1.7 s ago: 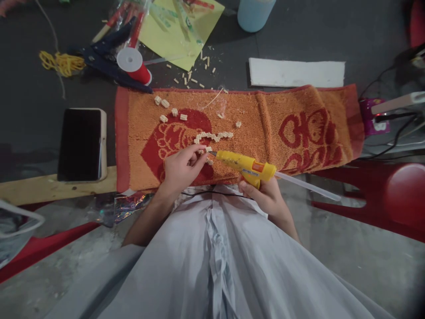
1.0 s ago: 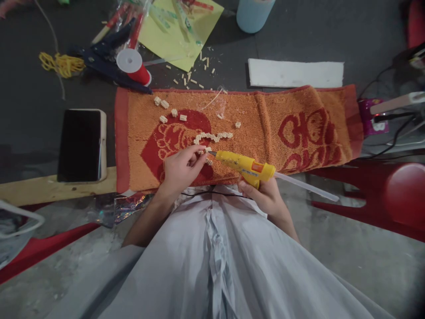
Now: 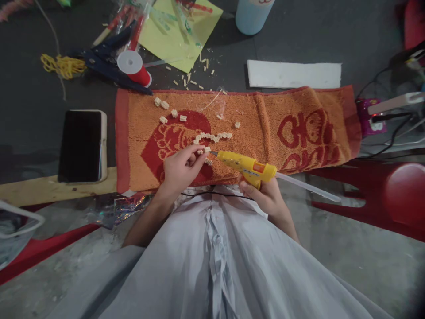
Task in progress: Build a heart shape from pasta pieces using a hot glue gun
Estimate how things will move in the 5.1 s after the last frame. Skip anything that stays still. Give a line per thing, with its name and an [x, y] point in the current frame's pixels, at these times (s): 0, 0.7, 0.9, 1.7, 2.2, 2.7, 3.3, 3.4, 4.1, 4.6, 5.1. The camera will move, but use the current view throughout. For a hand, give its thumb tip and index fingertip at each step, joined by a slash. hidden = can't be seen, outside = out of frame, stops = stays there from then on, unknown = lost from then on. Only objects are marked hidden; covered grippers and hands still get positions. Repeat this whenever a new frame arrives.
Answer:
yellow hot glue gun: [248, 165] [288, 130] [292, 115] [282, 89] stops
small pale pasta piece: [207, 150] [207, 154] [209, 156] [213, 156] [216, 169] [218, 182] [215, 168] stops
left hand: [205, 154]/[204, 150] [207, 158]/[204, 154] [208, 159]/[206, 155] [213, 160]/[211, 156] [219, 175]/[214, 168] [222, 187]/[216, 181] [207, 168]/[211, 155] [207, 167]/[211, 156] [205, 164]/[211, 161] stops
right hand: [240, 182]/[241, 187] [284, 149]/[295, 132] [285, 132]/[301, 117] [270, 110]/[285, 92] [217, 175]/[217, 168] [218, 184]/[217, 182] [216, 170]/[216, 168] stops

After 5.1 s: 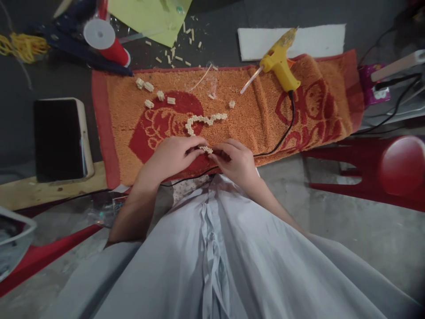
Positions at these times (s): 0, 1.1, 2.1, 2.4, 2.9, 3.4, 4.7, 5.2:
left hand: [201, 151]/[207, 145] [201, 150]/[207, 145] [201, 150]/[207, 145] [201, 150]/[206, 146] [201, 152]/[208, 140] [200, 150]/[205, 141] [186, 148]/[193, 150] [187, 152]/[194, 152]
right hand: [209, 153]/[210, 152] [210, 152]/[209, 151] [210, 152]/[209, 152] [210, 152]/[210, 153] [209, 155]/[211, 151] [209, 146]/[209, 149] [220, 146]/[214, 151] [236, 135]/[234, 139]

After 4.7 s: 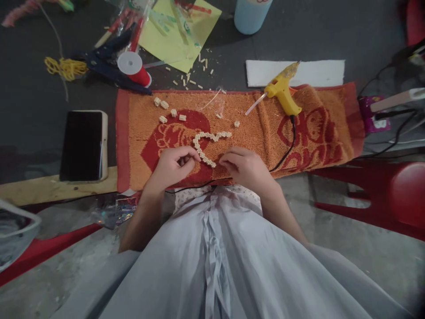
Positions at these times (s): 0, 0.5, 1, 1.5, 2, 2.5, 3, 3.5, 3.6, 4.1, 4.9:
left hand: [193, 160]/[198, 163] [193, 164]/[199, 165] [193, 163]/[200, 164] [194, 162]/[202, 163] [192, 157]/[200, 160] [180, 150]/[186, 153] [180, 151]/[185, 152] [161, 131]/[157, 121] [163, 127]/[157, 118] [158, 115]/[154, 109] [154, 110]/[155, 106]
right hand: [224, 161]/[218, 165] [240, 153]/[237, 155] [223, 148]/[220, 152] [230, 149]/[226, 152] [229, 150]/[226, 152] [231, 144]/[228, 146] [225, 139]/[222, 133] [225, 140]/[222, 133] [225, 141]/[221, 134] [223, 141]/[220, 137] [222, 142]/[218, 138]

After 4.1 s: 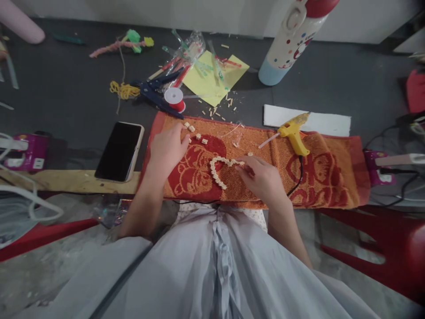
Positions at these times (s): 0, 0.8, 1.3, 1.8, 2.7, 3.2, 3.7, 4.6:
small pale pasta piece: [187, 125] [185, 128] [188, 126] [198, 130] [205, 141] [206, 151] stops
small pale pasta piece: [205, 141] [205, 141] [205, 141] [205, 141] [205, 141] [205, 141] [210, 142] [224, 146]
left hand: [187, 136]/[184, 130] [184, 130]/[185, 127] [187, 130]/[188, 124] [201, 134]/[197, 130] [209, 150]/[205, 145] [207, 156]/[202, 157] [200, 163]/[192, 163] [213, 153]/[213, 145]
right hand: [238, 167]/[236, 163] [237, 168]/[234, 163] [236, 169]/[233, 164] [227, 156]/[224, 154] [213, 140]/[206, 141] [211, 150]/[209, 153] [207, 140]/[206, 140] [221, 148]/[222, 145]

